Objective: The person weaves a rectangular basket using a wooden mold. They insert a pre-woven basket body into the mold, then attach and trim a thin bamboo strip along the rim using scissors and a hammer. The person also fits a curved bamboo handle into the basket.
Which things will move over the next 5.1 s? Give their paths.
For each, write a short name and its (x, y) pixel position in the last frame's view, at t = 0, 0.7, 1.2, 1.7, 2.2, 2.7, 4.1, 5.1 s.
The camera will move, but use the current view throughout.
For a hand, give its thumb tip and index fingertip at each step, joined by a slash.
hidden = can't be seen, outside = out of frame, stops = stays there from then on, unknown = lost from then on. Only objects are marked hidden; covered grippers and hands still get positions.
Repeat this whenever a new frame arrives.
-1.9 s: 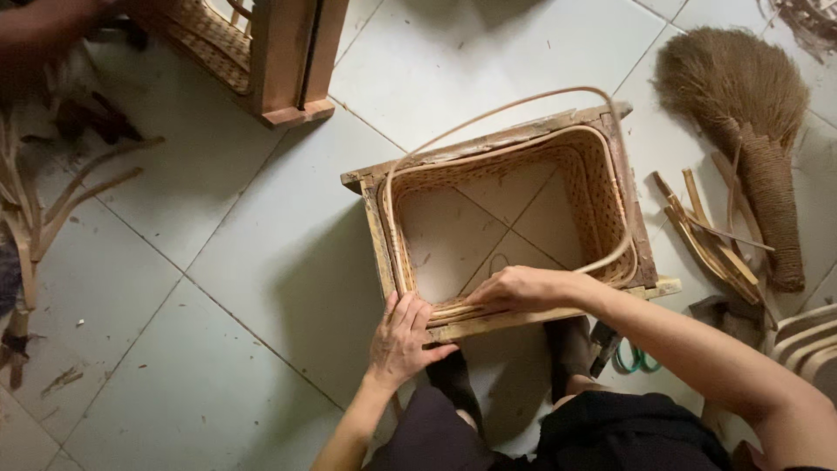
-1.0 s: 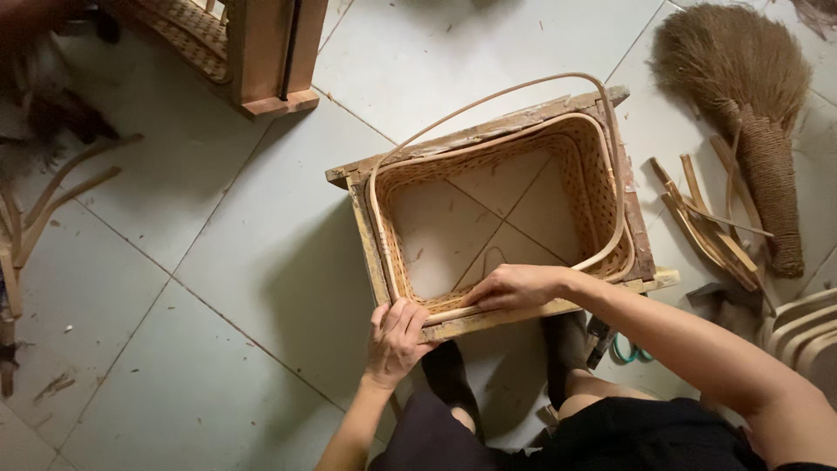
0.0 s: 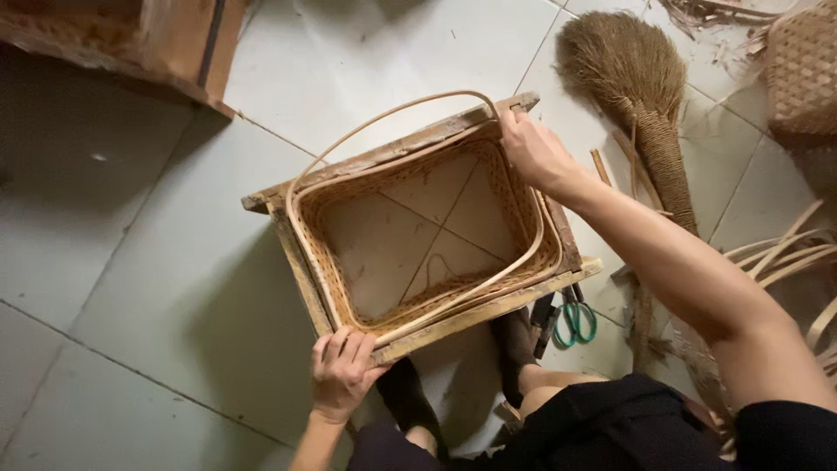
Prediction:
thin bamboo rim hoop: (416, 216) (417, 222) (416, 223) (425, 215) (426, 209) (408, 229) (414, 233) (419, 243)
left hand: (387, 365)/(370, 335) (390, 364)/(369, 336) (388, 366)/(368, 342) (395, 345)/(372, 321) (393, 331)/(369, 312) (391, 357)/(364, 341) (396, 361)/(371, 345) (303, 271)/(290, 269)
right hand: (507, 130)/(509, 120) (567, 288)/(526, 249) (565, 278)/(541, 261) (554, 275)/(534, 251) (531, 261)/(533, 251) (527, 273)/(535, 272) (575, 328)/(537, 301) (409, 204)/(392, 193)

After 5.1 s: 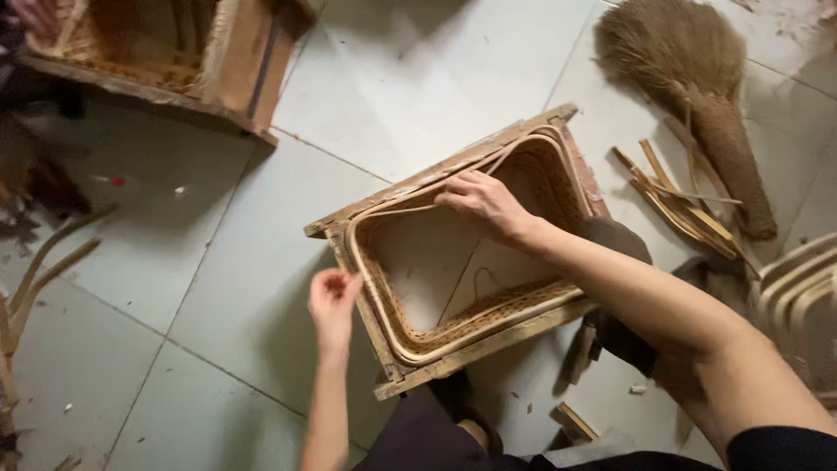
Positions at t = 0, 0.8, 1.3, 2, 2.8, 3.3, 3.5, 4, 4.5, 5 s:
left hand: (360, 277)/(349, 276) (361, 269)/(342, 274) (453, 206)/(458, 171) (459, 204)/(467, 186) (457, 190)/(458, 188) (456, 189)/(459, 188) (458, 186)/(462, 185) (472, 220)/(461, 220) stops
right hand: (456, 208)/(439, 199) (448, 217)/(439, 207) (465, 223)/(443, 199) (612, 297)/(612, 279) (451, 372)/(457, 354) (587, 204)/(599, 176) (593, 192)/(597, 179) (576, 184)/(578, 182) (589, 204)/(599, 200) (548, 154)/(572, 129)

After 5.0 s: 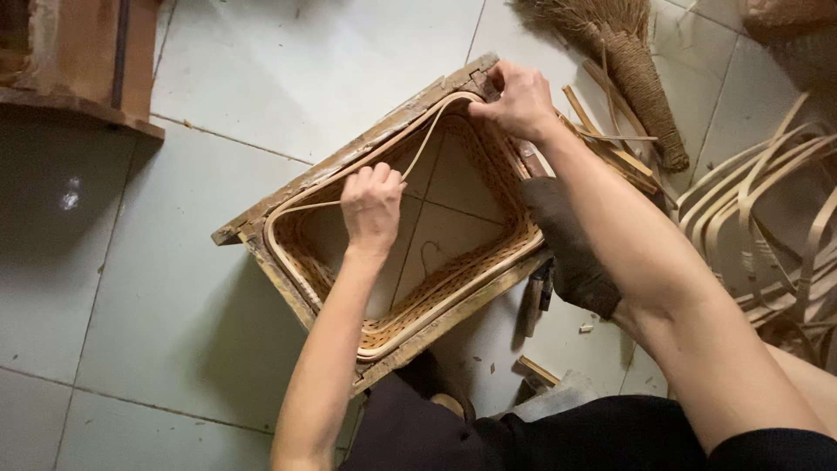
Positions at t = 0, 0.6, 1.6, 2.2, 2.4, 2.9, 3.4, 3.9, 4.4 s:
wooden mold with woven basket: (392, 222) (392, 222) (392, 234) (397, 229) (412, 224) (408, 212) (410, 211) (407, 222) (403, 226)
thin bamboo rim hoop: (399, 222) (403, 226) (396, 233) (401, 227) (412, 221) (409, 210) (411, 210) (410, 222) (407, 226)
left hand: (402, 185)/(394, 186) (421, 164)/(367, 117) (492, 288)/(489, 277) (429, 199)/(386, 143) (411, 183)/(356, 128) (416, 167)/(360, 132) (417, 159)/(365, 131) (415, 153)/(366, 129) (412, 157)/(369, 139)
right hand: (473, 107)/(493, 79) (560, 137)/(565, 112) (533, 242)/(534, 236) (528, 287)/(511, 260) (448, 316)/(443, 303) (423, 337)/(427, 320) (420, 328)/(421, 312) (425, 328)/(436, 308) (419, 328)/(428, 309)

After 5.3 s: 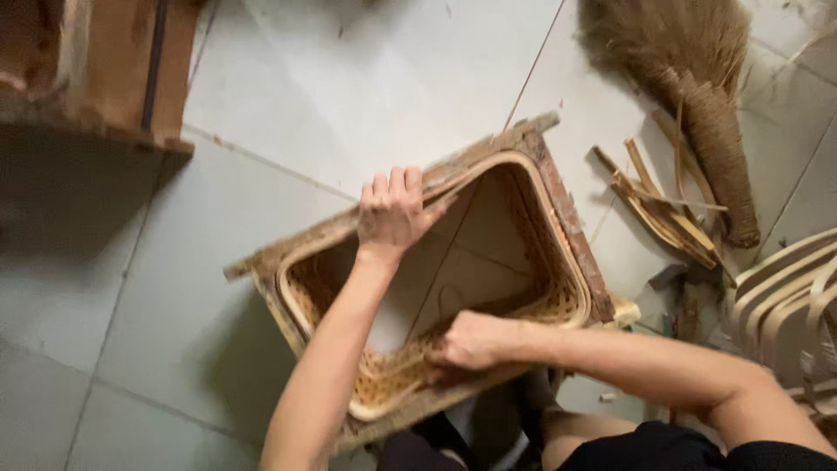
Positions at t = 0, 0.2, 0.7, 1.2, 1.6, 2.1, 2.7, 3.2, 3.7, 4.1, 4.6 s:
wooden mold with woven basket: (429, 281) (421, 284) (421, 285) (415, 284) (435, 264) (436, 259) (436, 258) (431, 263) (431, 262) (427, 267) (427, 267)
thin bamboo rim hoop: (432, 284) (424, 284) (420, 287) (415, 284) (437, 265) (444, 258) (445, 256) (442, 260) (439, 258) (436, 260) (434, 267)
left hand: (452, 194)/(410, 179) (451, 240)/(418, 192) (489, 346)/(481, 340) (493, 347)/(482, 341) (501, 362)/(483, 316) (487, 348)/(490, 316) (494, 351)/(491, 324) (362, 381)/(359, 378) (361, 377)/(355, 378) (490, 378)/(468, 336) (289, 266)/(270, 267)
right hand: (435, 382)/(448, 360) (493, 331)/(498, 317) (574, 302)/(576, 290) (575, 311)/(581, 294) (481, 294)/(480, 280) (319, 318)/(338, 310) (315, 316)/(341, 304) (439, 355)/(437, 343) (441, 357)/(439, 346) (352, 296)/(356, 286) (404, 219)/(398, 206)

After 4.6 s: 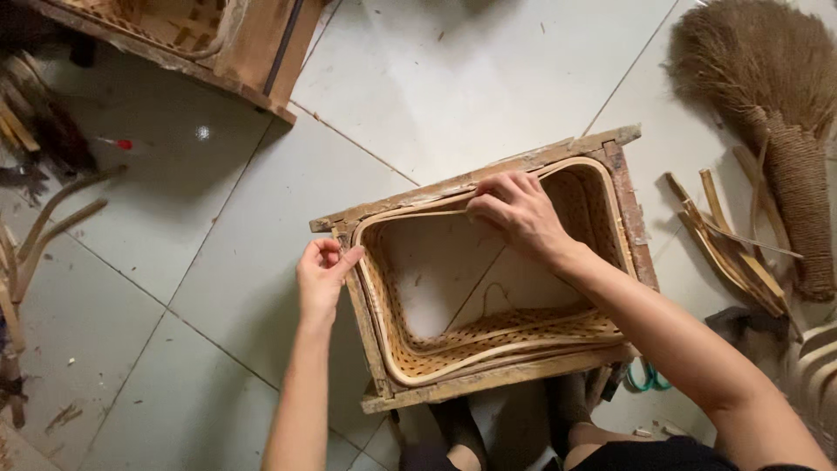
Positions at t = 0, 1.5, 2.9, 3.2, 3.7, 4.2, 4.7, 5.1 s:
wooden mold with woven basket: (490, 271) (440, 245) (447, 242) (442, 246) (440, 251) (428, 242) (415, 246) (410, 239)
thin bamboo rim hoop: (493, 272) (432, 244) (444, 241) (443, 245) (449, 245) (451, 289) stops
flat bamboo stick: hidden hidden hidden hidden hidden hidden (827, 381) (754, 240)
left hand: (358, 248)/(340, 246) (459, 351)/(454, 305) (475, 314)/(451, 280) (462, 181)/(431, 134) (460, 177)/(426, 151) (465, 211)/(459, 151) (492, 321)/(508, 292) (528, 336)/(500, 308)
right hand: (475, 220)/(472, 207) (608, 292)/(582, 270) (363, 230)/(370, 237) (305, 251)/(322, 259) (303, 258)/(326, 266) (547, 283)/(544, 276) (771, 309)/(778, 297) (816, 281)/(822, 273)

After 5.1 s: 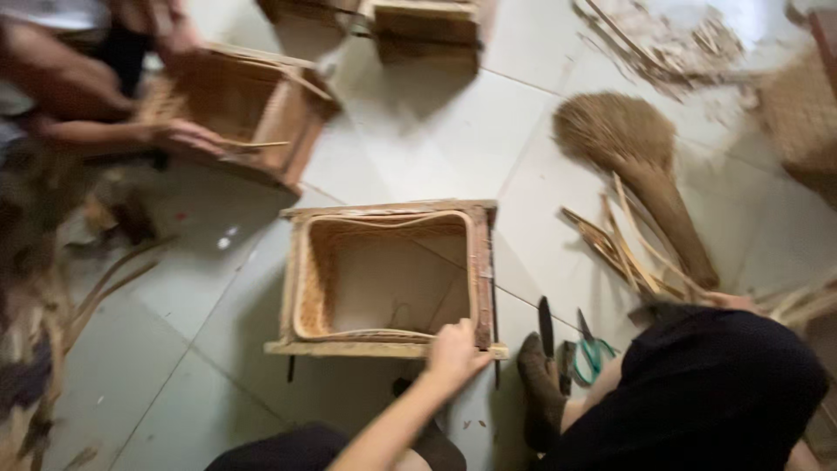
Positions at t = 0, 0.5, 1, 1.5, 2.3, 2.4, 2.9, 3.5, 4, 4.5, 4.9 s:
wooden mold with woven basket: (388, 279) (429, 308) (401, 317) stops
flat bamboo stick: (667, 268) (570, 268) (389, 266) (383, 264) (380, 276) (385, 274) (400, 277) (407, 273) (421, 291) stops
flat bamboo stick: hidden hidden hidden hidden hidden hidden hidden hidden (665, 242) (658, 256) (688, 230)
left hand: (491, 358)/(465, 334) (520, 386)/(504, 388) (514, 321)/(503, 293) (506, 308)/(508, 304) (502, 314)/(497, 300) (498, 312)/(494, 299) (501, 316)/(502, 316) (500, 300)/(504, 302) (495, 387)/(495, 366) (459, 409)/(458, 387) (493, 376)/(482, 348)
right hand: (721, 295)/(724, 288) (695, 114)/(694, 101) (361, 230)/(371, 219) (369, 231)/(379, 227) (358, 259)/(370, 245) (368, 253)/(372, 242) (392, 261)/(393, 255) (396, 268)/(388, 250) (677, 271)/(677, 265) (703, 307)/(703, 314) (752, 253)/(763, 255)

